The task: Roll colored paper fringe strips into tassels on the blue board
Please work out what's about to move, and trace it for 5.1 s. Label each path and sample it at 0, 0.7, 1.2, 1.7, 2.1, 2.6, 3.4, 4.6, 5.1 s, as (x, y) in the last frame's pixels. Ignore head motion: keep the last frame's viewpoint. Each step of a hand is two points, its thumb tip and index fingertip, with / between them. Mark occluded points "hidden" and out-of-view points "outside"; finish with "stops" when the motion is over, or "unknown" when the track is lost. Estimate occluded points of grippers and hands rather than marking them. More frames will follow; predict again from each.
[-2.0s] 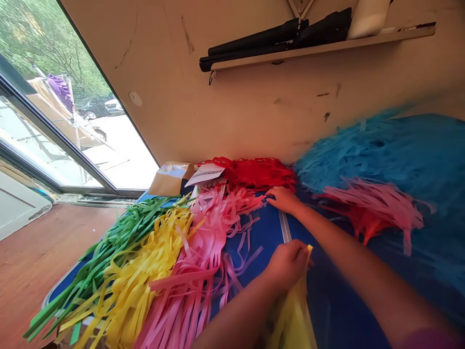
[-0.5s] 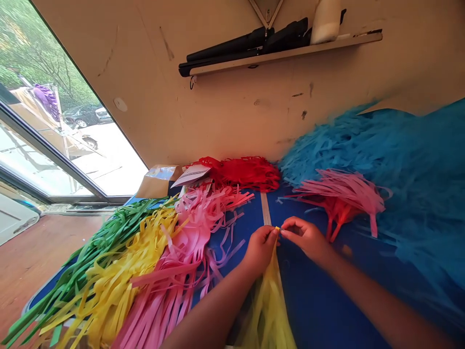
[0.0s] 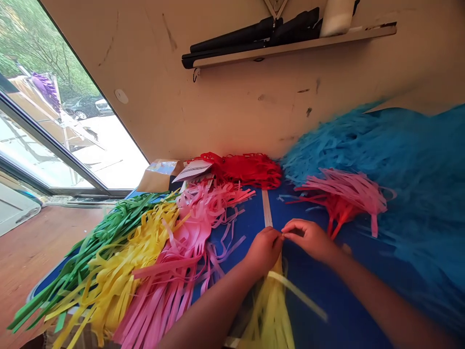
yellow paper tassel: (270, 299) (271, 296) (270, 297) (272, 296) (275, 277) (325, 177) hidden hidden hidden
left hand: (283, 237)/(285, 245) (284, 236)/(284, 242) (285, 237)/(284, 243) (287, 238)/(287, 240) (288, 240)/(285, 245) (281, 225)/(284, 230) (285, 230)/(287, 233) unknown
right hand: (285, 233)/(281, 234) (287, 231)/(282, 221) (286, 236)/(282, 225) (285, 234)/(285, 237) (298, 217)/(298, 219) (420, 184)/(415, 186) unknown

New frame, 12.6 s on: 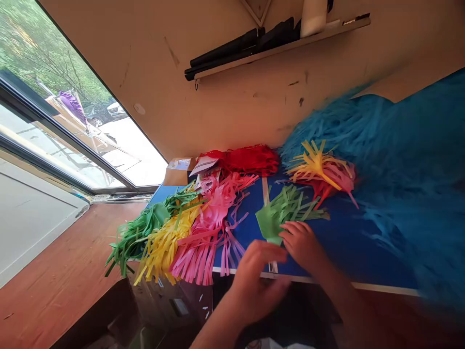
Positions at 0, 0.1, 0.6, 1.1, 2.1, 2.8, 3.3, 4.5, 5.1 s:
green fringed paper sheet: (276, 217) (278, 216) (270, 219) (257, 225) (261, 231) (259, 228) (263, 240) (280, 241) (283, 245)
left hand: (280, 257)/(278, 243) (282, 253)/(280, 233) (265, 234)/(267, 223) (265, 241)/(265, 229) (260, 243)/(264, 235) (256, 241)/(257, 237) (206, 236)/(202, 234) (285, 272)/(279, 243) (279, 277)/(274, 245)
right hand: (286, 235)/(279, 237) (286, 233)/(279, 235) (275, 237)/(273, 232) (270, 237)/(266, 235) (272, 263)/(265, 256) (267, 257)/(261, 252) (279, 260)/(275, 261) (287, 264)/(285, 259) (304, 264)/(305, 245)

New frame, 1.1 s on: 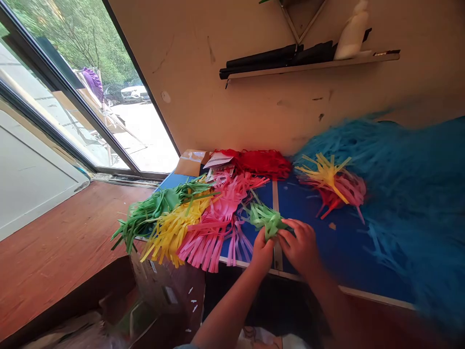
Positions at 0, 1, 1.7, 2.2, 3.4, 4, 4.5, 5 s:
green fringed paper sheet: (270, 221) (272, 227) (271, 225) (271, 238) (287, 241) (291, 244) (287, 244) (290, 240)
left hand: (275, 237)/(276, 227) (270, 238)/(274, 232) (267, 236)/(267, 233) (221, 223)/(217, 221) (290, 269)/(286, 242) (284, 273)/(281, 243) (246, 224)/(245, 219) (278, 236)/(291, 245)
right hand: (281, 233)/(277, 231) (281, 257)/(275, 251) (276, 251)/(270, 247) (285, 258)/(281, 259) (292, 262)/(291, 258) (311, 262)/(314, 245) (289, 266)/(285, 259) (298, 256)/(291, 257)

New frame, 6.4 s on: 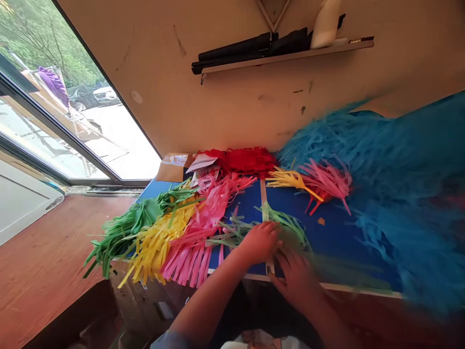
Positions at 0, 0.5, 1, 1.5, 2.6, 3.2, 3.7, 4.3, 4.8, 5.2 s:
green fringed paper sheet: (282, 240) (277, 239) (288, 244) (284, 243) (284, 253) (279, 250) (282, 245) (280, 247) (279, 244) (279, 243)
left hand: (274, 236)/(276, 224) (241, 209)/(234, 196) (279, 267)/(271, 236) (277, 269)/(276, 253) (274, 259)/(270, 259) (265, 245)/(262, 245) (260, 245)/(260, 242) (262, 243)/(260, 241) stops
right hand: (271, 271)/(274, 254) (272, 269)/(274, 254) (314, 241)/(326, 231) (294, 266)/(282, 256) (292, 258)/(294, 266) (289, 242)/(292, 245) (294, 239)/(294, 241) (292, 237)/(296, 244) (292, 236)/(294, 239) (294, 235)/(296, 236)

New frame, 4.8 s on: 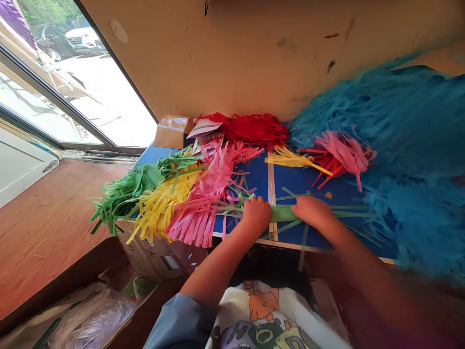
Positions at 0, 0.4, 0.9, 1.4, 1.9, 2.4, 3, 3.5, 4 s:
left hand: (265, 209)/(263, 207) (266, 208)/(264, 207) (266, 207)/(264, 207) (287, 219)/(286, 204) (284, 249)/(283, 223) (275, 252)/(277, 224) (272, 228)/(275, 219) (269, 231)/(273, 220) (271, 234)/(273, 224)
right hand: (297, 206)/(298, 209) (298, 205)/(299, 207) (301, 204)/(301, 203) (299, 203)/(299, 193) (298, 202)/(299, 197) (294, 244)/(290, 237) (309, 232)/(306, 226) (297, 231)/(292, 226) (339, 221)/(347, 215)

